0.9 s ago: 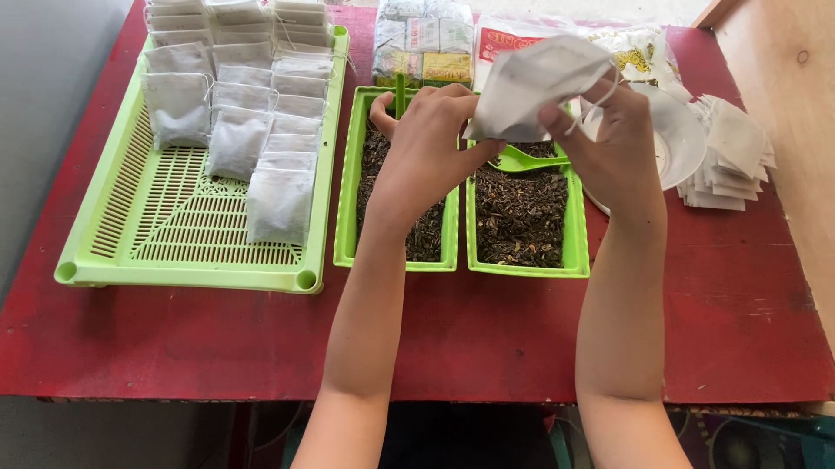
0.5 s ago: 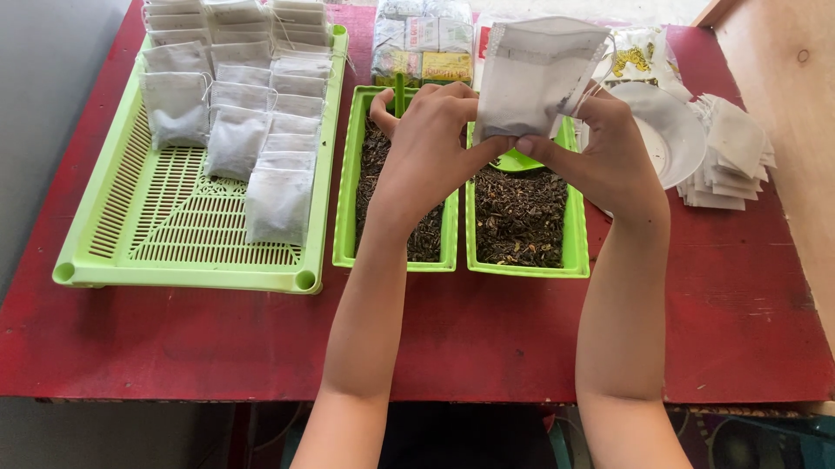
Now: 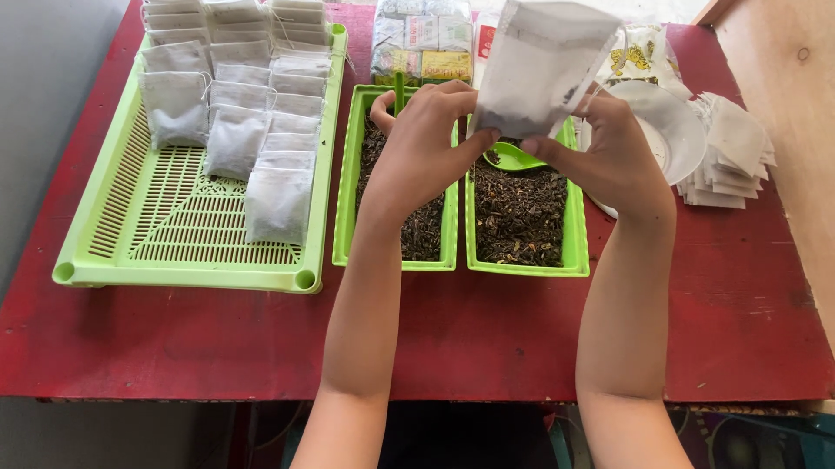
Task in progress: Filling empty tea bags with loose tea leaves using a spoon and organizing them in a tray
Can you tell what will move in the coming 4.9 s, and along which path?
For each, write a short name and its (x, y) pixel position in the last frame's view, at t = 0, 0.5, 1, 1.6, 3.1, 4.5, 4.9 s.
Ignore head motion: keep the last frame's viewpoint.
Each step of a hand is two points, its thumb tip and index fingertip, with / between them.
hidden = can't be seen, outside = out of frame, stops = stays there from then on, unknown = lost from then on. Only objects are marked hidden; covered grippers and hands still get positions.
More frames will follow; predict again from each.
white filled drawstring tea bag: (541, 69) (523, 94) (516, 95) (533, 118) (518, 98) (483, 120) (488, 111)
left hand: (492, 134)/(489, 145) (507, 161)/(488, 140) (477, 155)/(482, 140) (506, 130)/(486, 134) (495, 112)/(484, 138) (455, 116)/(447, 121) (449, 104)/(453, 107)
right hand: (520, 141)/(521, 114) (502, 157)/(507, 153) (511, 160)/(515, 140) (512, 138)/(520, 106) (514, 119)/(517, 102) (515, 119)/(519, 119) (520, 110)/(528, 107)

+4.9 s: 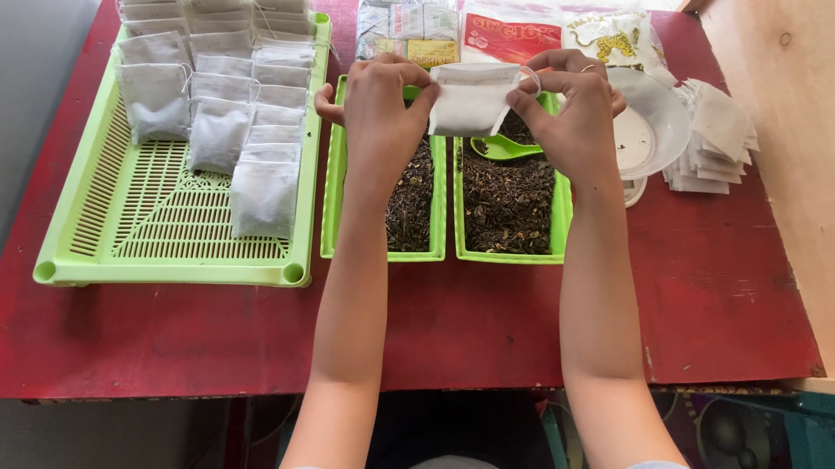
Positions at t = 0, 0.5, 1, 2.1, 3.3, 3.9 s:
white filled drawstring tea bag: (474, 99) (578, 78) (654, 99) (641, 89) (642, 84) (536, 45)
left hand: (434, 92)/(437, 95) (547, 58)/(544, 61) (628, 74)/(627, 84) (595, 81)/(593, 73) (605, 86)/(609, 85) (491, 32)/(491, 36)
right hand: (506, 98)/(513, 94) (619, 76)/(625, 78) (686, 102)/(694, 99) (685, 128)/(683, 119) (658, 108)/(656, 113) (567, 56)/(569, 54)

